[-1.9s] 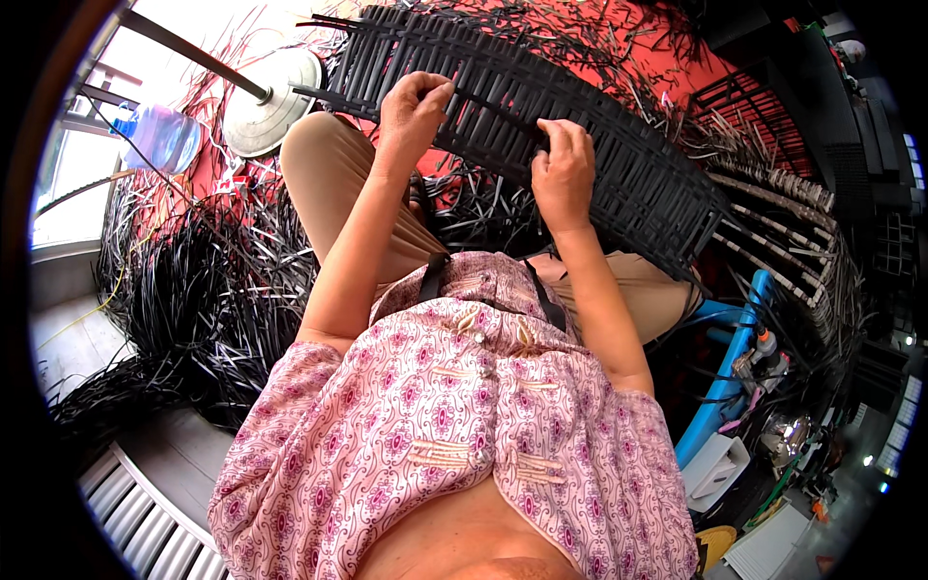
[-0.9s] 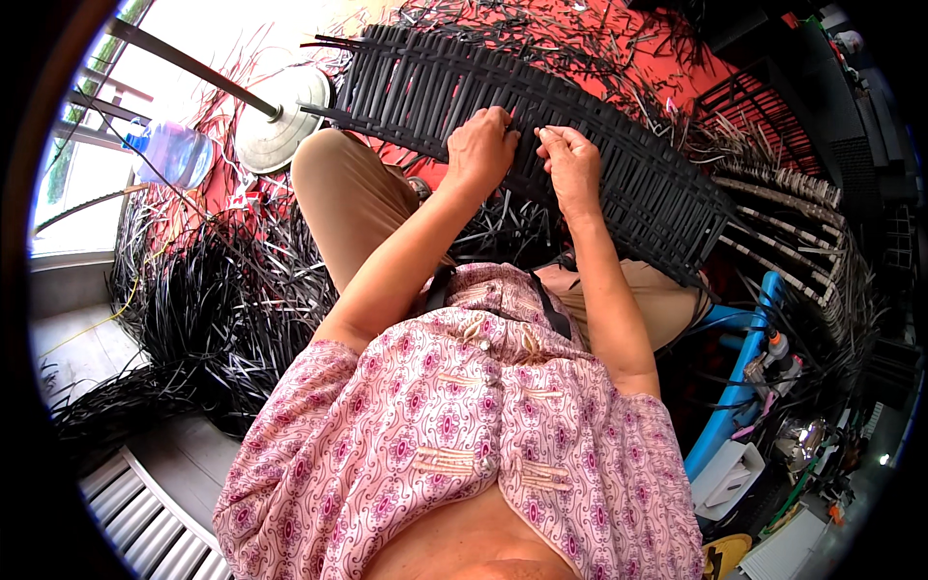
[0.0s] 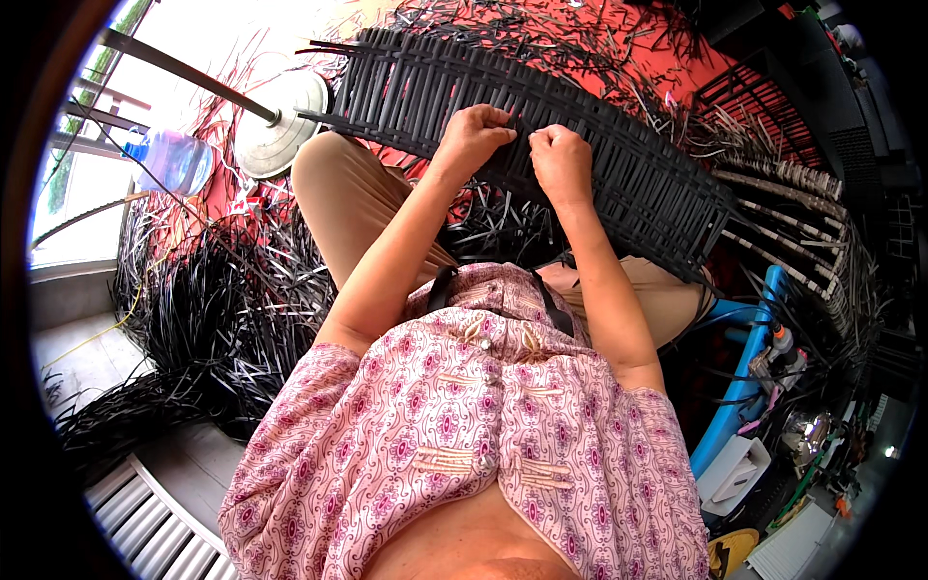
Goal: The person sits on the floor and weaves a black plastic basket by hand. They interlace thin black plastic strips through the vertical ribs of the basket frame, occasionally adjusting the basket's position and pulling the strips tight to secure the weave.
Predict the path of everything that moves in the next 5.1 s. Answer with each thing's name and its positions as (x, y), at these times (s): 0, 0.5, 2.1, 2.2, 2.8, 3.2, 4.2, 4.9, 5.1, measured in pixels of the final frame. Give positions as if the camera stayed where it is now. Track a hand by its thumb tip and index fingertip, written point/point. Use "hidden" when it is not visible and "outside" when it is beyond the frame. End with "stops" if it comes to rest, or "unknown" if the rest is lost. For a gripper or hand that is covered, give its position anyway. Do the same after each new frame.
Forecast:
thin black plastic weaving strip: (522, 130) (508, 131) (480, 120) (482, 119) (466, 123) (415, 103) (452, 101) (443, 104) (420, 100)
left hand: (512, 133)/(505, 125) (495, 126)/(490, 122) (469, 113)/(465, 105) (469, 114)/(466, 104) (456, 118)/(453, 118) (389, 92)/(390, 99) (441, 101)/(437, 97) (433, 104)/(426, 105) (394, 96)/(386, 97)
right hand: (538, 132)/(537, 138) (516, 132)/(523, 130) (495, 117)/(495, 123) (491, 119)/(493, 121) (477, 124)/(487, 115) (447, 109)/(450, 91) (467, 102)/(466, 110) (449, 107)/(459, 106) (438, 107)/(451, 94)

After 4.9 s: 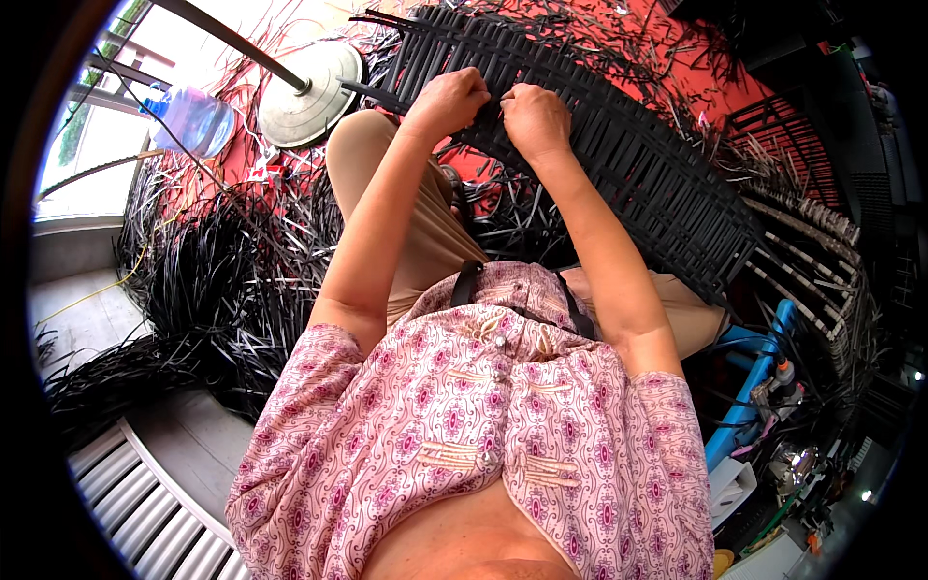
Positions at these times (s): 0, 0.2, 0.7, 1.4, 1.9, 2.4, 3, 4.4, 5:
black woven plastic basket: (583, 139) (582, 137) (585, 136) (582, 136) (581, 136) (600, 148) (589, 147) (580, 134) (578, 133)
thin black plastic weaving strip: (496, 97) (474, 89) (464, 63) (478, 81) (475, 81) (457, 75) (423, 71) (460, 86) (449, 72)
left hand: (486, 96)/(477, 95) (446, 81)/(437, 81) (449, 47)/(444, 46) (471, 80)/(464, 76) (467, 78)/(465, 77) (455, 71)/(452, 78) (389, 49)/(387, 57) (436, 69)/(424, 65) (431, 69)/(429, 69)
right hand: (503, 101)/(511, 102) (493, 100)/(507, 88) (463, 72)/(457, 72) (483, 84)/(489, 77) (481, 86)/(488, 78) (466, 85)/(470, 87) (464, 93)/(466, 79) (485, 70)/(477, 81) (475, 77)/(478, 86)

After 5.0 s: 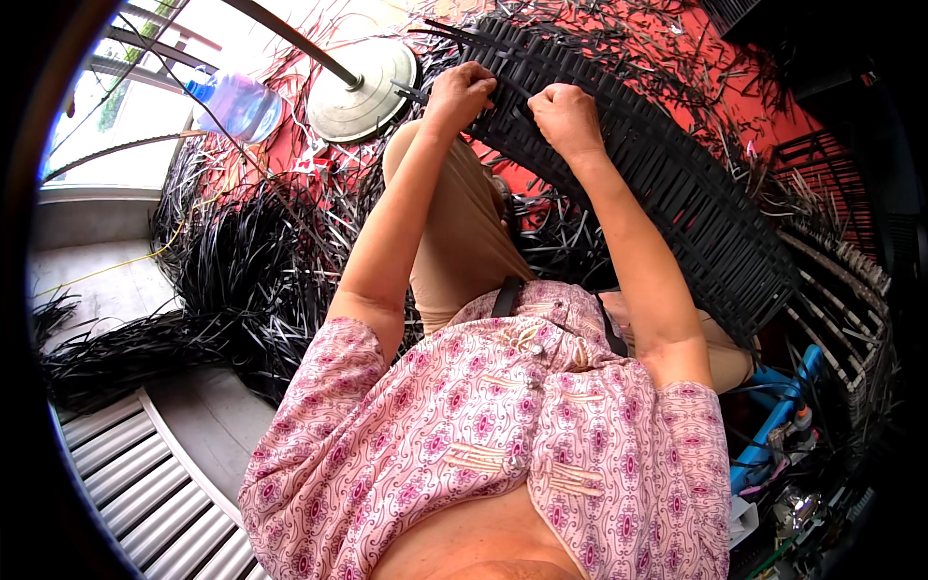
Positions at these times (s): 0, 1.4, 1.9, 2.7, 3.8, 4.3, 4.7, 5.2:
black woven plastic basket: (638, 167) (626, 160) (615, 150) (608, 148) (620, 138) (617, 141) (622, 140) (630, 151)
thin black plastic weaving strip: (512, 88) (478, 70) (447, 55) (418, 40) (503, 79) (498, 85) hidden hidden
left hand: (493, 83)/(490, 82) (449, 67)/(449, 67) (394, 45)/(396, 48) (383, 8)/(382, 12) (476, 65)/(466, 58) (467, 35)/(475, 29) outside/(465, 9) (495, 22)/(475, 27)
right hand: (539, 97)/(540, 105) (489, 93)/(501, 63) (501, 93)/(502, 68) (447, 55)/(454, 34) (528, 56)/(517, 62) (528, 65)/(517, 70) (524, 71)/(513, 77) (521, 78)/(508, 84)

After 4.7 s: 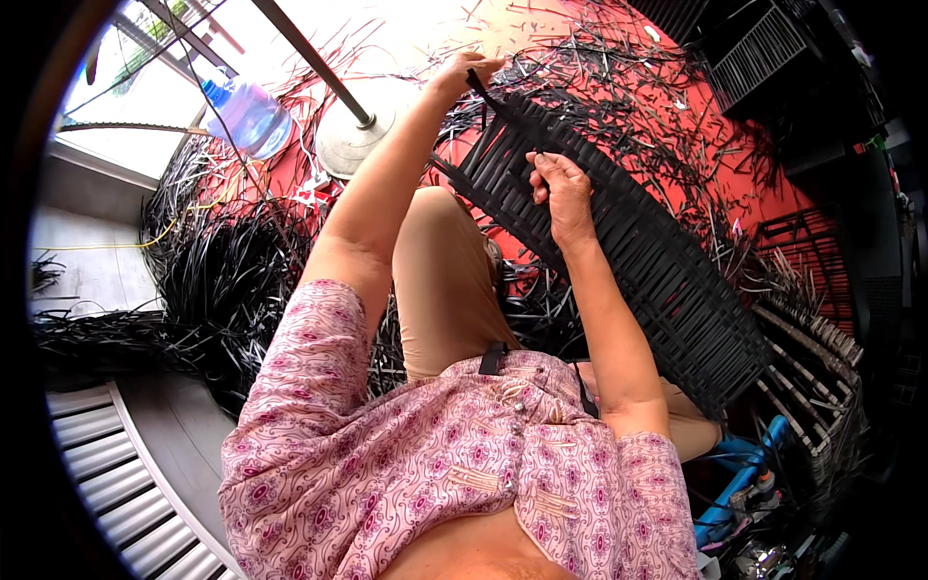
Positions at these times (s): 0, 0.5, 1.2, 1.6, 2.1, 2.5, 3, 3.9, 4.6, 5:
black woven plastic basket: (624, 239) (629, 250) (634, 273) (635, 277) (651, 238) (640, 212) (632, 179) (616, 171) (628, 173) (628, 178)
left hand: (507, 67)/(493, 74) (520, 94)/(501, 96) (490, 106)/(483, 104) (446, 97)/(442, 97) (501, 106)/(497, 110) (519, 99)/(506, 99) (529, 41)/(525, 38) (532, 126)/(520, 120) (539, 148)/(537, 146) (521, 163)/(520, 160)
right hand: (543, 156)/(531, 160) (539, 163)/(525, 166) (527, 169)/(520, 179) (516, 177)/(506, 184) (516, 201)/(509, 203) (540, 183)/(527, 183) (588, 131)/(576, 128) (632, 92)/(622, 91) stops

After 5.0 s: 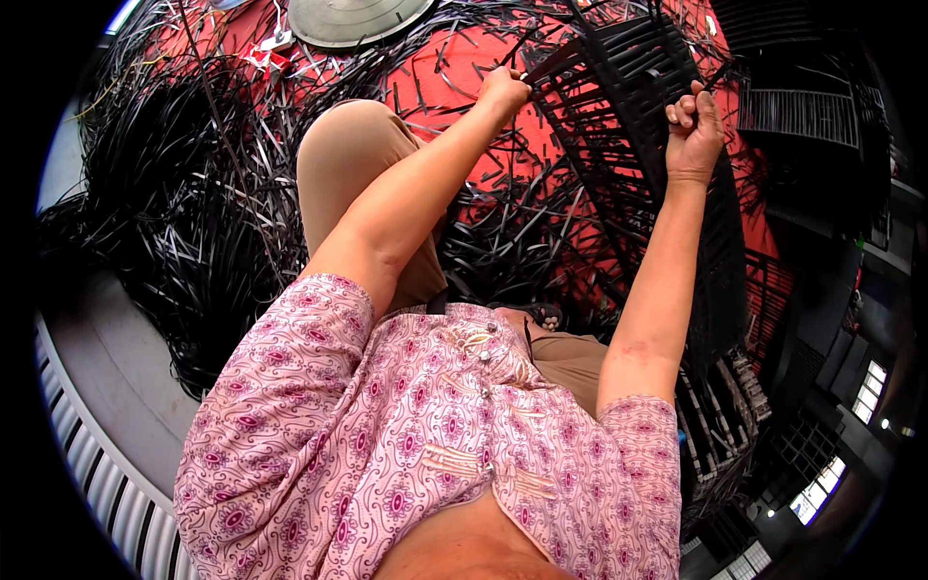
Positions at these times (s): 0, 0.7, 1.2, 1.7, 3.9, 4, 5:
black woven plastic basket: (655, 174) (651, 179) (658, 192) (697, 240) (728, 244) (727, 237) (657, 209)
left hand: (526, 87)/(526, 83) (526, 53)/(523, 58) (571, 20)/(594, 26) (697, 85)/(700, 97) (739, 285)/(732, 227) (738, 278)/(729, 222) (494, 47)/(519, 66)
right hand: (705, 93)/(694, 83) (705, 95)/(694, 84) (703, 95)/(691, 82) (792, 187)/(783, 174) (809, 313)/(806, 305) (809, 307)/(805, 300) (739, 168)/(728, 160)

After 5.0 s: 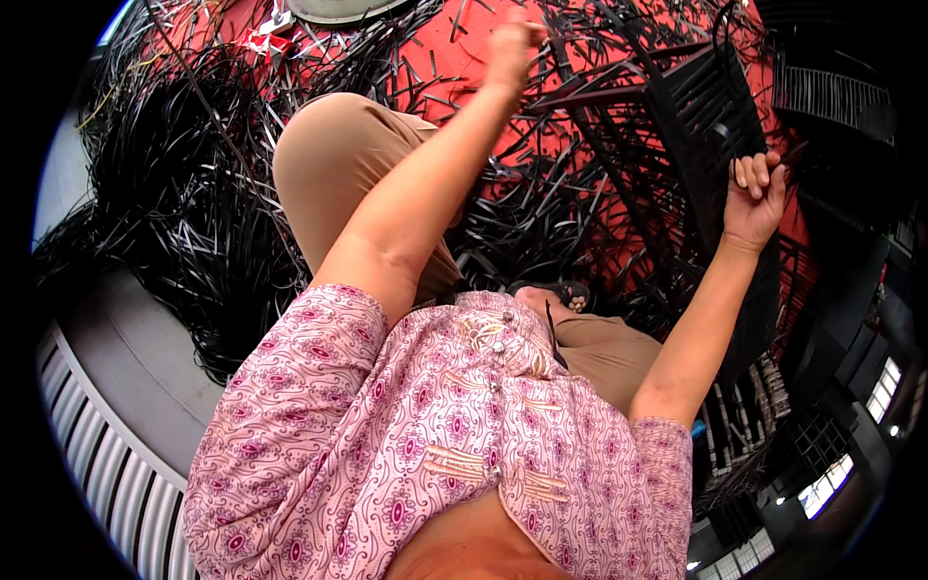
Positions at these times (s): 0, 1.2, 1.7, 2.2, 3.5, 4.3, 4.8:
black woven plastic basket: (696, 203) (709, 193) (711, 217) (719, 232) (722, 225) (732, 243) (722, 220)
thin black plastic strip: hidden (465, 11) (568, 42) (571, 38) (617, 80) (628, 59) (634, 47)
left hand: (513, 15)/(543, 35) (474, 28)/(473, 24) outside outside (719, 65)/(693, 67) (722, 116)/(706, 96) outside/(692, 1)
right hand: (787, 167)/(775, 157) (781, 168)/(771, 157) (774, 161)/(765, 147) (769, 164)/(759, 150) (766, 159)/(802, 168) (720, 38)/(724, 20) (709, 39)/(713, 25)

